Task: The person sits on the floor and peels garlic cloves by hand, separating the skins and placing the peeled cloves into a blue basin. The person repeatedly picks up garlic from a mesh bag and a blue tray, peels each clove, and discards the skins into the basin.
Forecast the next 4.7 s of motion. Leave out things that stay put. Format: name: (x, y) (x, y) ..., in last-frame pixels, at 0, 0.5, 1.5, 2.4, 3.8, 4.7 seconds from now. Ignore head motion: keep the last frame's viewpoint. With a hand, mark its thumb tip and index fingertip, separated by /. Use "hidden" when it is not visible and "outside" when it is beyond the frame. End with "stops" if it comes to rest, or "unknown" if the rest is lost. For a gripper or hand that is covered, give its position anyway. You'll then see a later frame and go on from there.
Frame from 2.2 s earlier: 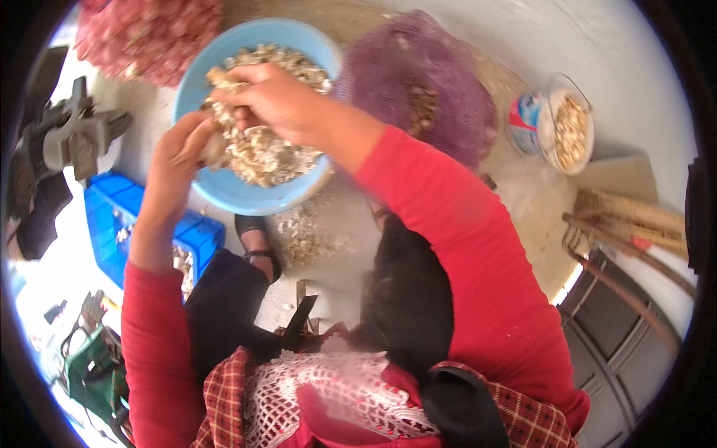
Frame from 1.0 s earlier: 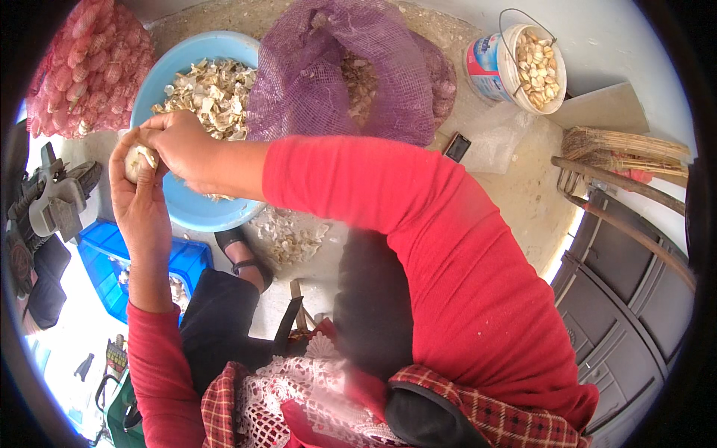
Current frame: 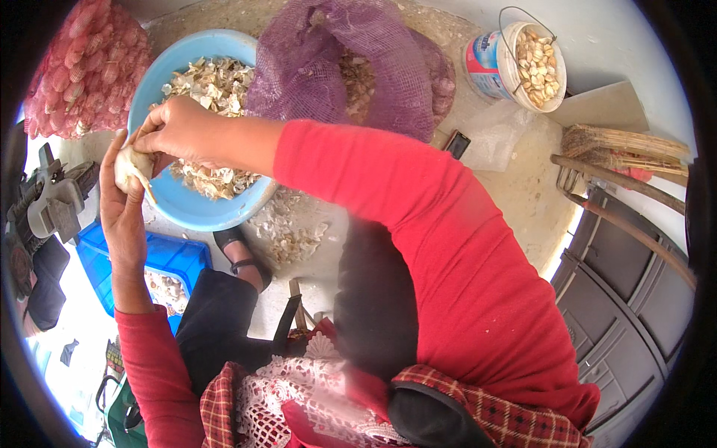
garlic bulb with long stem: (132, 167) (149, 177) (151, 174) (151, 171) (131, 161) (132, 165)
left hand: (134, 175)/(124, 134) (166, 199)/(142, 142) (158, 196)/(145, 149) (156, 190)/(144, 148) (112, 168)/(125, 140) (113, 168)/(127, 143)
right hand: (132, 148)/(136, 149) (152, 159)/(157, 161) (158, 163)/(154, 155) (157, 160)/(152, 154) (142, 152)/(137, 144) (146, 155)/(145, 145)

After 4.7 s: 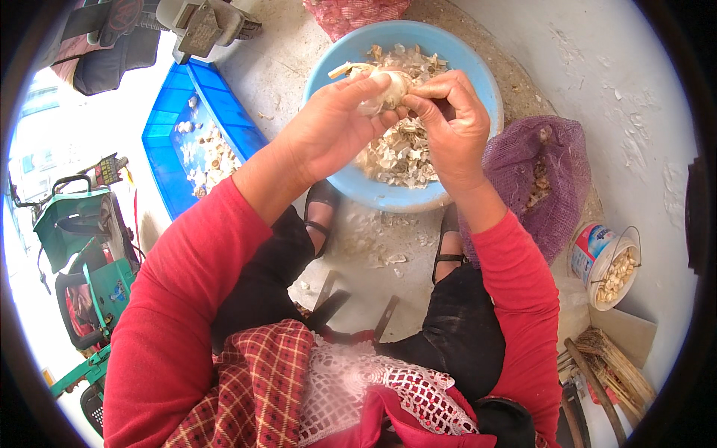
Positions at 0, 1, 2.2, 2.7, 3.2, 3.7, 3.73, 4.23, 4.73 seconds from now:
garlic bulb with long stem: (387, 91) (396, 91) (417, 97) (434, 96) (390, 58) (379, 31) (379, 29) outside outside
left hand: (379, 74)/(396, 70) (397, 106)/(393, 67) (401, 78)/(428, 80) (429, 75)/(449, 91) (395, 50)/(401, 46) (394, 34)/(389, 20) (394, 31)/(388, 17) (418, 3)/outside outside
right hand: (405, 100)/(415, 95) (409, 88)/(402, 66) (429, 115)/(442, 90) (445, 115)/(451, 96) (493, 117)/(488, 126) (487, 212)/(480, 221) (485, 212)/(478, 221) (502, 200)/(495, 209) (533, 192)/(527, 196)

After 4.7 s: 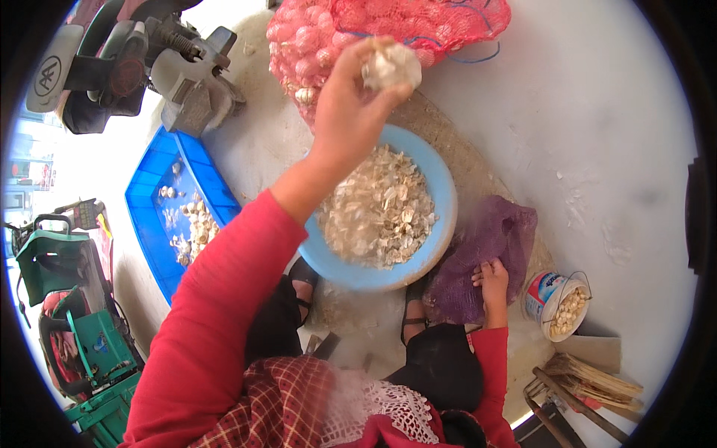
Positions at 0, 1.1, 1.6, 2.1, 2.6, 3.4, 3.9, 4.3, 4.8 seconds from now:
garlic bulb with short stem: hidden hidden hidden hidden hidden (451, 277) (456, 262) (470, 265) (470, 269)
purple mesh bag: (484, 258) (493, 261) (489, 266) (482, 267) (487, 267) (474, 269) stops
left hand: (405, 84)/(388, 41) outside unknown
right hand: (483, 261)/(478, 265) (479, 264)/(491, 259) (474, 262)/(497, 249) (476, 254)/(466, 244) (442, 282)/(438, 275) (453, 280)/(455, 272) (461, 269)/(461, 257) (471, 278)/(477, 255) (458, 272)/(473, 250)

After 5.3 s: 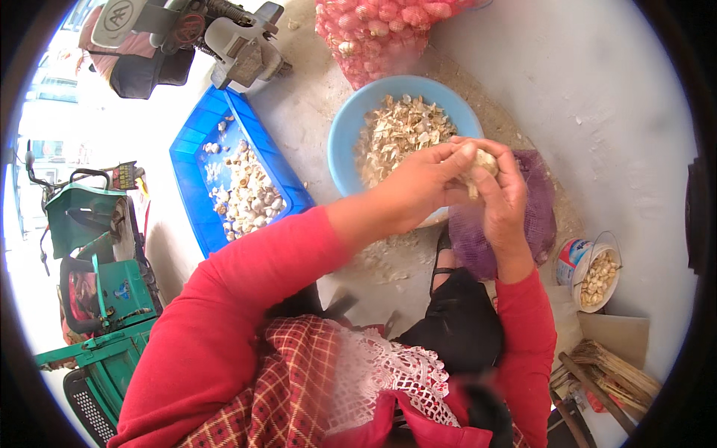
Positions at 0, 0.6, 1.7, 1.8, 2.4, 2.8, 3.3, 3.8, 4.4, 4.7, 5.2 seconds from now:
garlic bulb with short stem: (479, 167) (409, 132) (366, 104) (376, 111) (399, 118) (400, 112) (410, 106) (409, 103) (430, 108) (403, 122) (380, 107)
left hand: (466, 145)/(487, 154) (390, 121)/(415, 122) (351, 92)/(382, 92) (363, 100)/(393, 99) (386, 106)/(398, 116) (402, 114)/(403, 100) (412, 120)/(407, 96) (414, 105)/(408, 95) (430, 122)/(420, 100) (389, 112)/(399, 107) (380, 123)/(384, 89)
right hand: (478, 165)/(470, 145) (409, 121)/(406, 119) (382, 89)/(365, 81) (388, 92)/(374, 85) (401, 104)/(392, 94) (412, 100)/(395, 87) (433, 94)/(406, 87) (427, 89)/(403, 79) (446, 89)/(427, 87) (427, 98)/(414, 99) (409, 92)/(391, 86)

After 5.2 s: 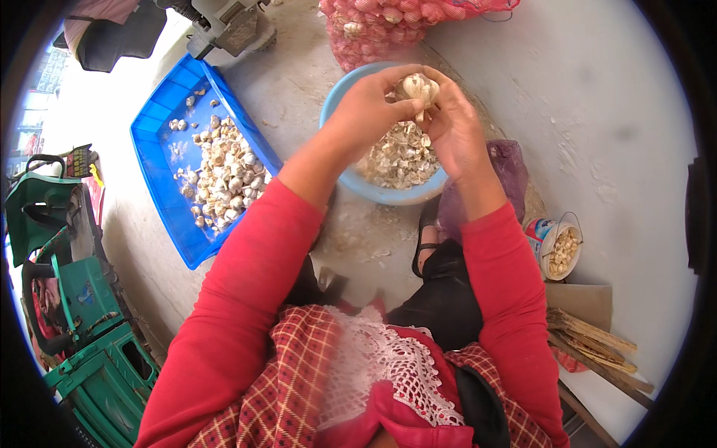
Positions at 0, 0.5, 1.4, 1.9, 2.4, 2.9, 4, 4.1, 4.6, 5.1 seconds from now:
garlic bulb with short stem: (418, 90) (425, 86) (406, 79) (381, 64) (426, 97) (428, 102) (423, 80) (420, 81) (434, 100) (430, 97)
left hand: (425, 104)/(419, 74) (427, 102)/(423, 68) (409, 70)/(408, 61) (374, 51)/(383, 49) (431, 89)/(430, 70) (434, 97)/(433, 77) (435, 95)/(424, 61) (432, 95)/(424, 61) (439, 121)/(441, 81) (433, 118)/(420, 78)
right hand: (452, 82)/(426, 72) (447, 82)/(434, 69) (440, 88)/(429, 80) (449, 85)/(434, 77) (445, 85)/(426, 76) (450, 82)/(438, 85) (432, 90)/(420, 86) (454, 78)/(428, 70) (457, 83)/(441, 75) (453, 83)/(432, 75)

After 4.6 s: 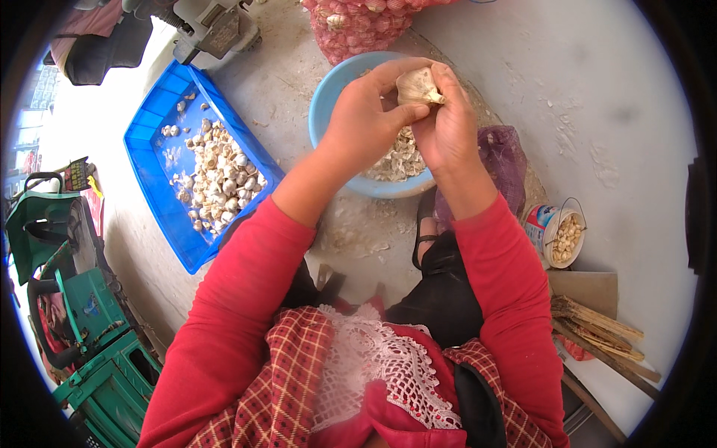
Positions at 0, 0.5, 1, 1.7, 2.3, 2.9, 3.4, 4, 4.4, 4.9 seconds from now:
garlic bulb with short stem: (418, 88) (414, 85) (421, 84) (418, 94) (402, 73) (412, 99) (393, 65) (389, 58) (391, 59) (399, 62)
left hand: (424, 110)/(424, 67) (418, 107)/(402, 66) (424, 106)/(419, 63) (424, 102)/(411, 77) (403, 67)/(410, 52) (420, 100)/(420, 70) (390, 55)/(394, 49) (367, 43)/(375, 47) (378, 48)/(382, 47) (373, 43)/(375, 45)
right hand: (442, 69)/(424, 61) (437, 68)/(414, 62) (445, 78)/(426, 71) (440, 67)/(418, 66) (445, 65)/(420, 53) (429, 77)/(409, 67) (430, 60)/(423, 43) (376, 63)/(387, 36) (374, 68)/(390, 42) (383, 65)/(395, 44)

